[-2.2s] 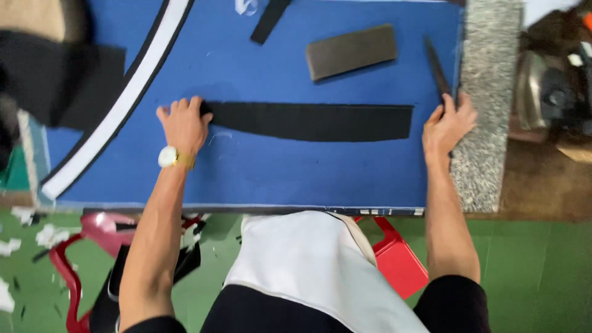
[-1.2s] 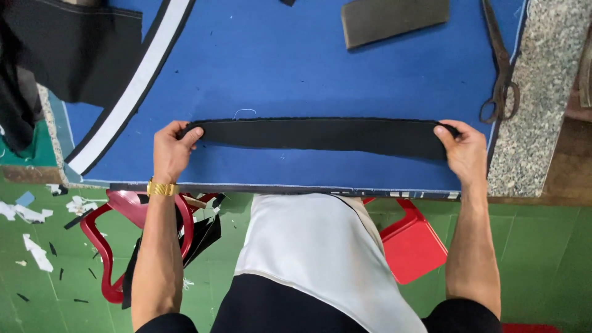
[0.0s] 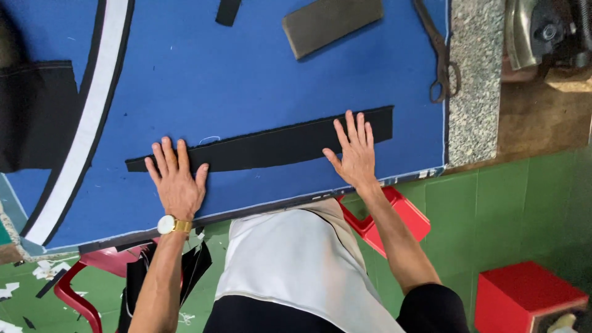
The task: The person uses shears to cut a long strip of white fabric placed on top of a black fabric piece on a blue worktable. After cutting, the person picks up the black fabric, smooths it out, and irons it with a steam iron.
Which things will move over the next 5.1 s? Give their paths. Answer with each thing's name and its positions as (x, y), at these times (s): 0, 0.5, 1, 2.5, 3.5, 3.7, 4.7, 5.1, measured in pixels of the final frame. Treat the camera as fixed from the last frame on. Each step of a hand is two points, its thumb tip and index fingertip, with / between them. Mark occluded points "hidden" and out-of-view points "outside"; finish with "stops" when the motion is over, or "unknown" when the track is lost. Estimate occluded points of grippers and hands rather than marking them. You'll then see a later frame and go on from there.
steam iron: (546, 32) (546, 32) (543, 25) (312, 166) (395, 139) (390, 139) (380, 124) (381, 127)
left hand: (208, 164)/(182, 141) (222, 170)/(193, 158) (226, 172)/(200, 160) (183, 179)/(162, 163) (177, 119)/(149, 103) (180, 32)/outside outside outside
right hand: (327, 147)/(341, 118) (511, 63)/(540, 37) (552, 13)/outside (278, 178)/(288, 157) (362, 141)/(372, 129) (365, 138)/(376, 130) (362, 132)/(375, 125) (363, 133)/(377, 127)

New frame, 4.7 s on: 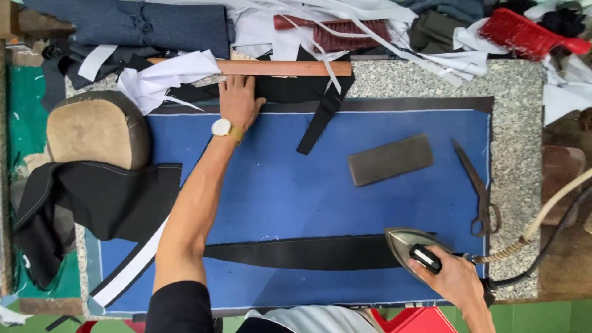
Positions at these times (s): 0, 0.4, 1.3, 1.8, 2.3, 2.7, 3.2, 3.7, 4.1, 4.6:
steam iron: (430, 259) (431, 261) (431, 265) (433, 266) (438, 265) (443, 267) (443, 266) (329, 262) (291, 261) (422, 275)
wide black fabric scrap: (270, 90) (267, 104) (299, 117) (311, 137) (420, 80) (528, 23) (528, 23) hidden hidden hidden
left hand: (262, 95)/(250, 83) (280, 77)/(270, 88) (286, 118)/(278, 107) (296, 107)/(292, 104) unknown
right hand: (412, 261)/(423, 252) (413, 262)/(425, 255) (414, 263)/(423, 254) (414, 265)/(422, 257) (415, 265)/(423, 255) (421, 268)/(424, 260) (417, 270)/(422, 258) (299, 282)/(312, 265) (252, 287)/(265, 267) (397, 279)/(407, 266)

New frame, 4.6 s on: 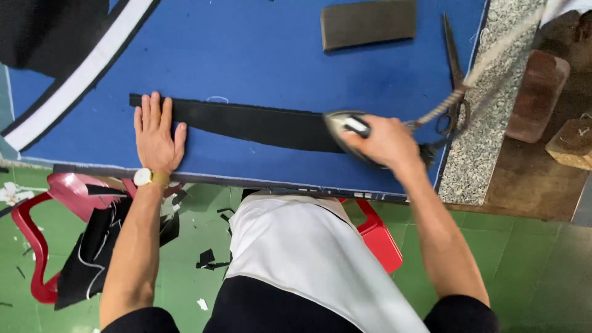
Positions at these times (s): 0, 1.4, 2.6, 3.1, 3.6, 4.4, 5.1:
steam iron: (370, 139) (169, 97) (418, 150) (302, 137) (177, 111) (407, 158) (402, 152)
gray rectangular pressing block: (368, 23) (368, 23) (368, 23) (368, 23) (368, 23) (379, 26) (318, 133)
left hand: (186, 124)/(169, 100) (118, 135)/(109, 122) (125, 140)/(115, 127) (121, 139)/(111, 125) (104, 133)/(100, 123) (355, 57)/(349, 2) (297, 154)/(310, 127)
right hand: (343, 138)/(357, 133) (126, 114)/(149, 105) (399, 143)/(412, 147) (260, 155)/(283, 145) (129, 133)/(156, 124) (388, 129)/(398, 145) (384, 138)/(394, 147)

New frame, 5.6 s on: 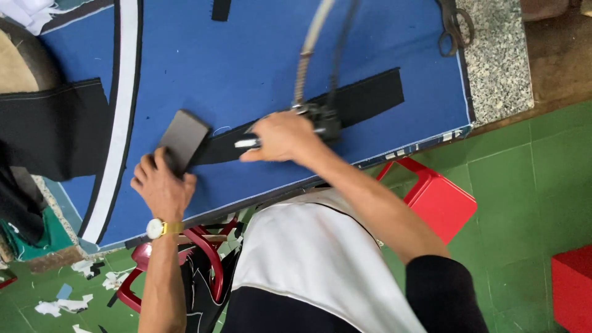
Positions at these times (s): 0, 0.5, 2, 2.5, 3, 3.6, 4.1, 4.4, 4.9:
steam iron: (291, 130) (322, 119) (444, 97) (324, 124) (325, 114) (446, 97) (495, 86) (586, 20) outside
gray rectangular pressing block: (179, 144) (182, 146) (259, 129) (203, 145) (202, 145) (225, 135) (392, 78) (392, 78) (317, 42)
left hand: (190, 179)/(167, 150) (192, 170)/(164, 150) (258, 155)/(256, 127) (206, 172)/(192, 146) (208, 170)/(192, 145) (255, 146)/(223, 133) (411, 97)/(390, 68) (414, 98)/(392, 69) (337, 62)/(325, 25)
right hand: (243, 156)/(262, 147) (277, 124)/(296, 121) (422, 76)/(449, 92) (283, 139)/(304, 128) (281, 113)/(304, 110) (424, 81)/(441, 90) (481, 73)/(497, 80) outside/(586, 4) outside

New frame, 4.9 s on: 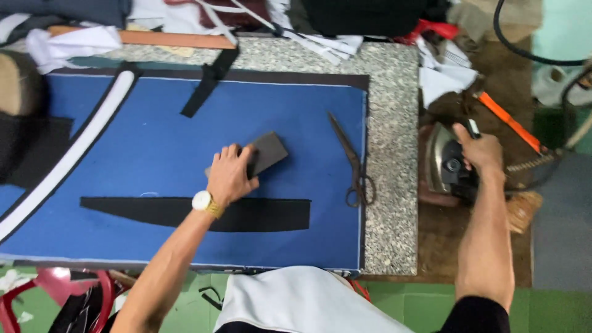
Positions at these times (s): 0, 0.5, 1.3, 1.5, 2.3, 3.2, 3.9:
gray rectangular pressing block: (252, 157) (237, 131) stops
long wooden ruler: (143, 38) (143, 38) (143, 38) (143, 38) (167, 51) (129, 76) (25, 255)
blue tailor's chalk: hidden hidden hidden hidden hidden (262, 188) (278, 225)
left hand: (255, 180)/(252, 152) (281, 175)/(280, 160) (190, 181)/(207, 167) (196, 88)/(198, 85) (158, 49)/(165, 46) (126, 72)/(134, 75) (112, 267)/(105, 265)
right hand: (456, 126)/(462, 157) (440, 131)/(456, 130) (261, 55)/(269, 50) (237, 18)/(242, 14) outside (260, 187)/(268, 181) (275, 229)/(273, 224)

